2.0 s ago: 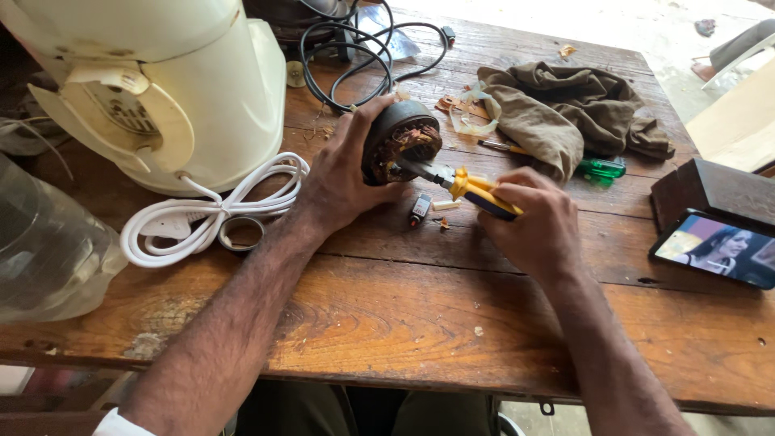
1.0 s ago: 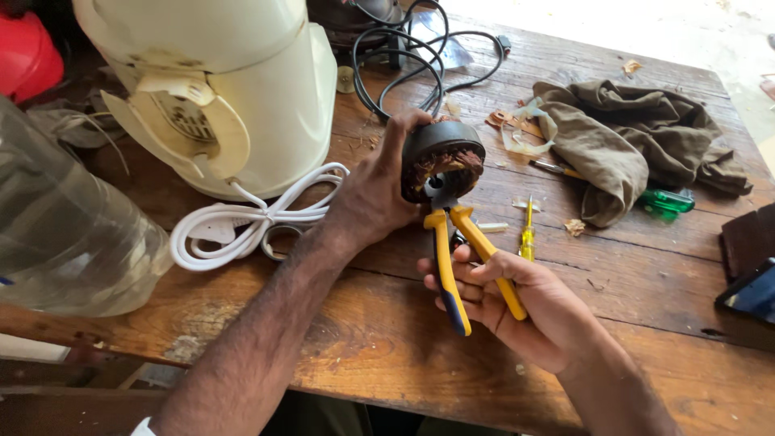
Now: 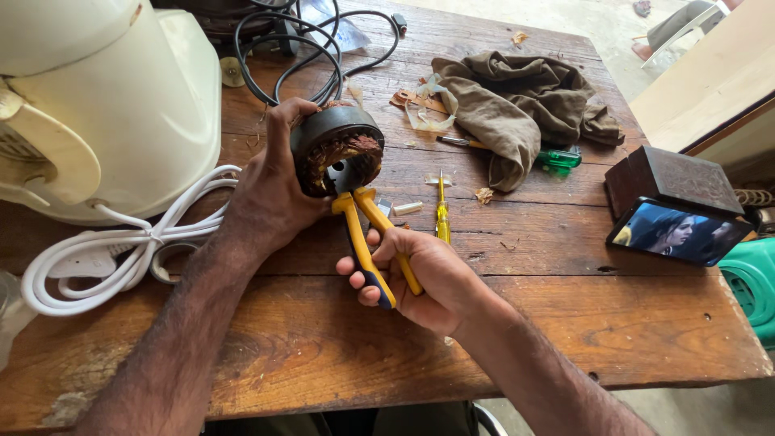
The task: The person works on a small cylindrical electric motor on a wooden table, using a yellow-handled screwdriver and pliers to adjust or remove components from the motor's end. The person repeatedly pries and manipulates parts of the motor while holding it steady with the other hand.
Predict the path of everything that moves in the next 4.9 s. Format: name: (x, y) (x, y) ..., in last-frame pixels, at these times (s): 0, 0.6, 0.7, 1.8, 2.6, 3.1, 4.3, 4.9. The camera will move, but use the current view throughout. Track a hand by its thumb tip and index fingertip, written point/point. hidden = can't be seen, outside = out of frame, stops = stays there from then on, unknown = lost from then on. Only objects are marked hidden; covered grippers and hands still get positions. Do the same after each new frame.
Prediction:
round motor stator with copper windings: (339, 150) (336, 151) (336, 150) (337, 156) (341, 165) (358, 168) (340, 156) (342, 148)
yellow-handled pliers: (366, 224) (364, 224) (360, 227) (374, 237) (364, 263) (397, 274) (467, 206) (436, 221)
left hand: (340, 187)/(307, 113) (345, 188)/(306, 113) (348, 185)/(307, 112) (348, 205)/(306, 109) (352, 206)/(322, 125) (363, 214)/(342, 130) (354, 195)/(319, 110) (351, 189)/(319, 99)
right hand: (380, 251)/(373, 238) (384, 249)/(379, 233) (387, 255)/(384, 241) (441, 264)/(427, 227) (427, 262)/(433, 248) (441, 285)/(434, 275) (495, 217)/(514, 202) (421, 228)/(429, 218)

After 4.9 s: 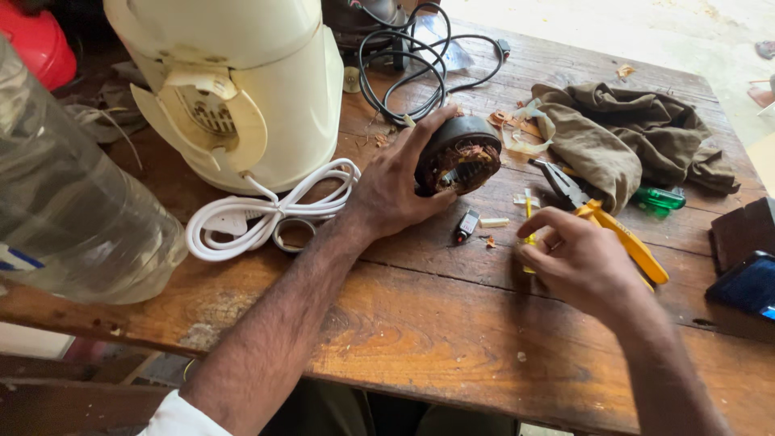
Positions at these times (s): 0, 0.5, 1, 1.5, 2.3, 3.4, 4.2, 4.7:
small yellow screwdriver: (529, 234) (518, 214) (457, 215) (467, 197) (475, 228) (488, 183) (480, 240) (479, 237)
right hand: (519, 244)/(526, 237) (519, 206)/(522, 187) (472, 216)/(471, 196) (468, 197)/(467, 184) (473, 221)/(470, 201) (485, 189)/(478, 175) (472, 222)/(469, 207) (471, 225)/(466, 209)

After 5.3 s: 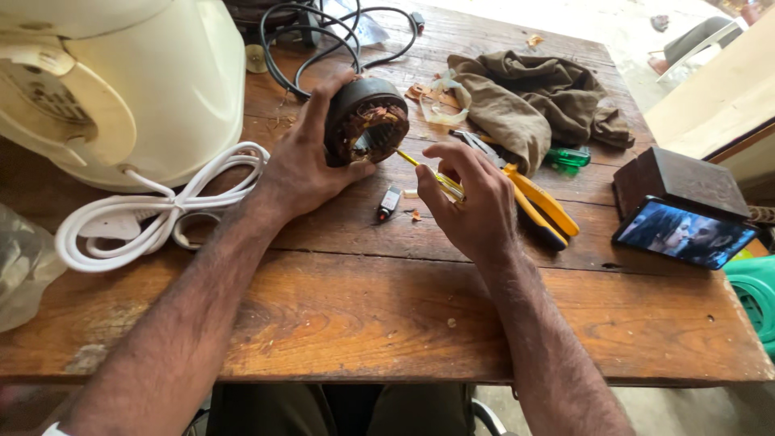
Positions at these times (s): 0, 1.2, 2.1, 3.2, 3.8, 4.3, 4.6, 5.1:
round motor stator with copper windings: (368, 121) (373, 132) (360, 137) (356, 136) (353, 135) (366, 135) (378, 136) (376, 133)
small yellow screwdriver: (436, 177) (439, 166) (436, 172) (432, 172) (430, 172) (442, 169) (452, 166) (435, 165)
left hand: (376, 171)/(350, 79) (380, 172)/(360, 86) (356, 146)/(332, 88) (356, 142)/(326, 91) (352, 154)/(322, 101) (386, 167)/(344, 91) (395, 185)/(357, 84) (387, 181)/(353, 81)
right hand: (422, 170)/(430, 153) (416, 167)/(435, 157) (410, 170)/(428, 164) (408, 169)/(426, 165) (403, 171)/(419, 166) (418, 163)/(434, 159) (433, 156)/(450, 156) (417, 160)/(438, 157)

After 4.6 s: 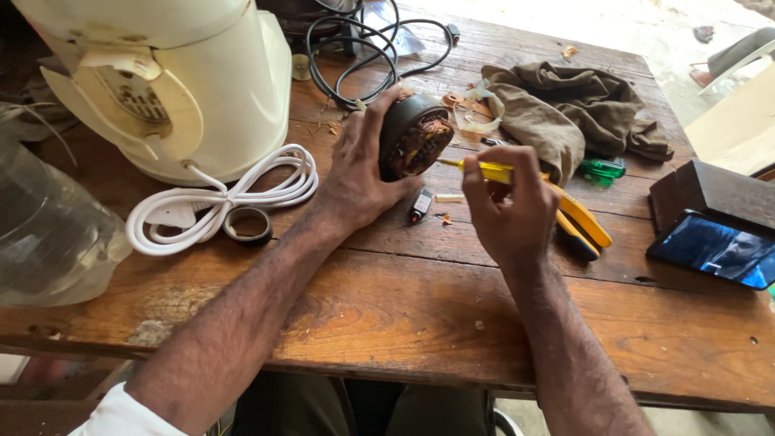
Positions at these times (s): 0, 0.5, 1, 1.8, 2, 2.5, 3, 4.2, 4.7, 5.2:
round motor stator with copper windings: (415, 139) (414, 136) (414, 134) (420, 140) (418, 138) (403, 131) (405, 131) (398, 121) (396, 121) (403, 130)
small yellow screwdriver: (487, 170) (469, 168) (460, 177) (458, 189) (453, 188) (465, 168) (454, 177) (445, 181) (456, 173) (469, 170)
left hand: (429, 187)/(398, 90) (422, 183)/(395, 87) (424, 183)/(394, 88) (430, 186)/(404, 96) (428, 184)/(402, 93) (408, 173)/(384, 84) (412, 176)/(385, 83) (408, 169)/(374, 80) (407, 168)/(376, 74) (415, 169)/(386, 92)
right hand: (469, 160)/(485, 159) (453, 163)/(473, 161) (447, 179)/(459, 167) (451, 199)/(464, 190) (449, 199)/(462, 192) (456, 168)/(464, 158) (447, 179)/(447, 166) (440, 188)/(448, 180) (447, 174)/(456, 166) (455, 170)/(461, 158)

